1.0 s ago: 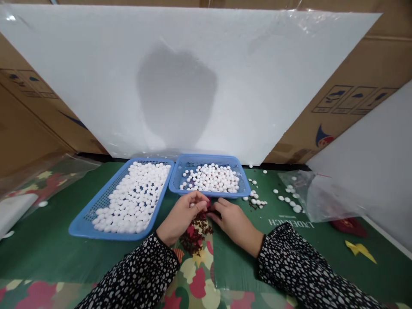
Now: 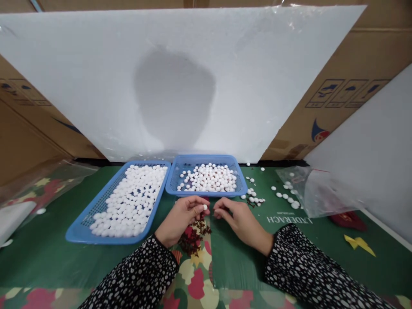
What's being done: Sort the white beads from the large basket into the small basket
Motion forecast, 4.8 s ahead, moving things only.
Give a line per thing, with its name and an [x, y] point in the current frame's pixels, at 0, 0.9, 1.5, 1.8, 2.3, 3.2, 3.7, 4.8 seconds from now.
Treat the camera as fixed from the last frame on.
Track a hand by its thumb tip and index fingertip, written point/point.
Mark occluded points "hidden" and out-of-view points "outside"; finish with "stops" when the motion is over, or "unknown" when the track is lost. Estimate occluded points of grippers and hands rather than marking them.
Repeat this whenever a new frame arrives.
white bead: hidden hidden hidden hidden hidden [197, 209] [198, 205] [209, 210]
left hand: [208, 205]/[210, 206] [212, 208]/[209, 210] [214, 212]/[210, 215] [214, 215]/[207, 218] [198, 202]/[199, 211] [205, 210]/[204, 207] [210, 206]/[208, 209] [211, 207]/[202, 211]
right hand: [217, 212]/[215, 217] [213, 211]/[214, 214] [212, 212]/[211, 211] [211, 216]/[204, 213] [218, 222]/[212, 224] [217, 208]/[217, 207] [212, 212]/[212, 215] [212, 212]/[214, 216]

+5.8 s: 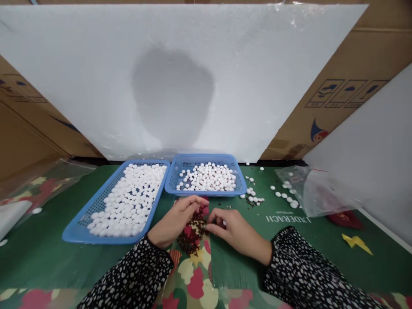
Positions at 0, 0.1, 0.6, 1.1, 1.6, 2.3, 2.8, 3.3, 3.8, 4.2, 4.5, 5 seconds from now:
handful of white beads: hidden hidden hidden hidden hidden hidden hidden hidden [132, 192] [196, 205] [197, 210] [197, 212]
white bead: hidden hidden hidden hidden hidden hidden hidden hidden hidden [204, 197] [209, 204] [211, 206]
left hand: [200, 201]/[206, 207] [205, 208]/[207, 206] [210, 210]/[208, 208] [210, 209]/[208, 210] [209, 211]/[209, 211] [208, 209]/[199, 205] [137, 211]/[137, 196] [143, 199]/[144, 199] [143, 184]/[137, 184] [206, 195]/[202, 200] [211, 202]/[207, 206] [211, 204]/[209, 208]
right hand: [207, 226]/[211, 228] [207, 233]/[208, 231] [212, 212]/[213, 217] [212, 213]/[212, 218] [212, 214]/[212, 216] [208, 212]/[197, 205] [201, 196]/[196, 201] [209, 178]/[204, 178] [206, 224]/[207, 225] [216, 210]/[217, 213] [218, 208]/[218, 209] [215, 210]/[216, 213]

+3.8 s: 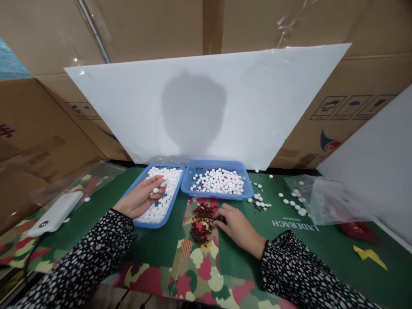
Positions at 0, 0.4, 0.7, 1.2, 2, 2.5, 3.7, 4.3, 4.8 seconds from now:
handful of white beads: [158, 187] [207, 201] [208, 206] [208, 208] [204, 204] [203, 205] [205, 214] [203, 207] [200, 206]
white bead: hidden [215, 195] [219, 202] [220, 204] hidden hidden hidden hidden hidden
white bead: hidden hidden hidden hidden [210, 197] [209, 200] [215, 210] [225, 188] hidden
left hand: [167, 181]/[162, 181] [216, 194]/[213, 198] [220, 200]/[217, 204] [221, 202]/[219, 206] [212, 195]/[207, 199] [210, 197]/[205, 199] [217, 207]/[211, 209] [210, 198]/[213, 200] [207, 193]/[212, 195]
right hand: [216, 222]/[217, 222] [224, 208]/[226, 211] [226, 205]/[227, 207] [224, 207]/[225, 210] [232, 185]/[228, 180] [217, 219]/[215, 220] [216, 210]/[220, 212] [227, 189]/[223, 187] [221, 211]/[215, 209]

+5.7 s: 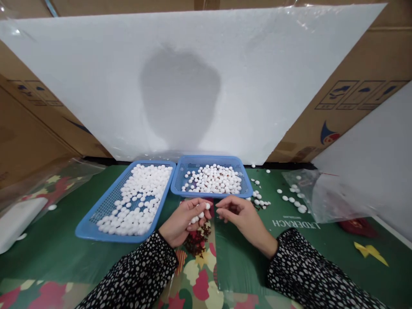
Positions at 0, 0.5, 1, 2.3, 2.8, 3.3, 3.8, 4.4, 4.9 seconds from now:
white bead: hidden hidden hidden [203, 203] [208, 207] [208, 207] [209, 208] [218, 210] [226, 211]
left hand: [210, 202]/[211, 209] [212, 205]/[210, 209] [215, 207]/[210, 214] [207, 201]/[208, 201] [211, 206]/[211, 206] [211, 206]/[209, 208] [212, 207]/[209, 213] [206, 198]/[205, 211] [206, 205]/[209, 199]
right hand: [217, 209]/[217, 206] [218, 207]/[219, 208] [215, 210]/[216, 214] [215, 212]/[212, 211] [215, 211]/[215, 213] [214, 211]/[215, 213] [213, 210]/[215, 211] [216, 209]/[215, 209] [213, 228]/[211, 231]

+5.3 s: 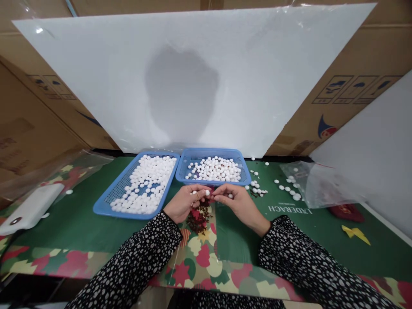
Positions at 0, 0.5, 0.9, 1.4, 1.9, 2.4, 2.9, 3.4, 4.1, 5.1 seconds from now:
handful of white beads: [194, 193] [196, 194] [197, 195] [196, 197] [194, 199] [194, 200] [198, 204] hidden hidden [195, 191]
white bead: [207, 192] [210, 196] [211, 197] [217, 193] [228, 198] [230, 196] [232, 195] hidden hidden hidden
left hand: [211, 191]/[210, 192] [213, 195]/[211, 196] [214, 196]/[212, 199] [199, 177]/[195, 194] [206, 185]/[204, 192] [208, 188]/[207, 191] [212, 195]/[209, 195] [214, 195]/[207, 197] [210, 186]/[206, 190] [208, 192]/[206, 190]
right hand: [214, 196]/[214, 197] [214, 197]/[215, 198] [212, 196]/[215, 195] [219, 192]/[214, 193] [213, 195]/[215, 202] [212, 206]/[210, 207] [217, 191]/[216, 194] [216, 192]/[212, 196] [209, 187]/[209, 186] [213, 200]/[212, 201]

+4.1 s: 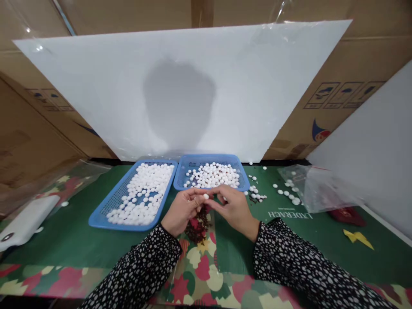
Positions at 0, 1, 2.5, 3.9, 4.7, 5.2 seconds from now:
handful of white beads: hidden [193, 199] hidden [197, 202] [199, 205] [199, 205]
left hand: [208, 193]/[205, 197] [207, 200]/[205, 197] [208, 198]/[201, 203] [209, 200]/[209, 202] [214, 206]/[206, 210] [214, 207]/[206, 211]
right hand: [207, 195]/[208, 194] [212, 207]/[211, 208] [209, 201]/[204, 201] [216, 204]/[216, 207] [212, 208]/[215, 209] [213, 207]/[215, 209]

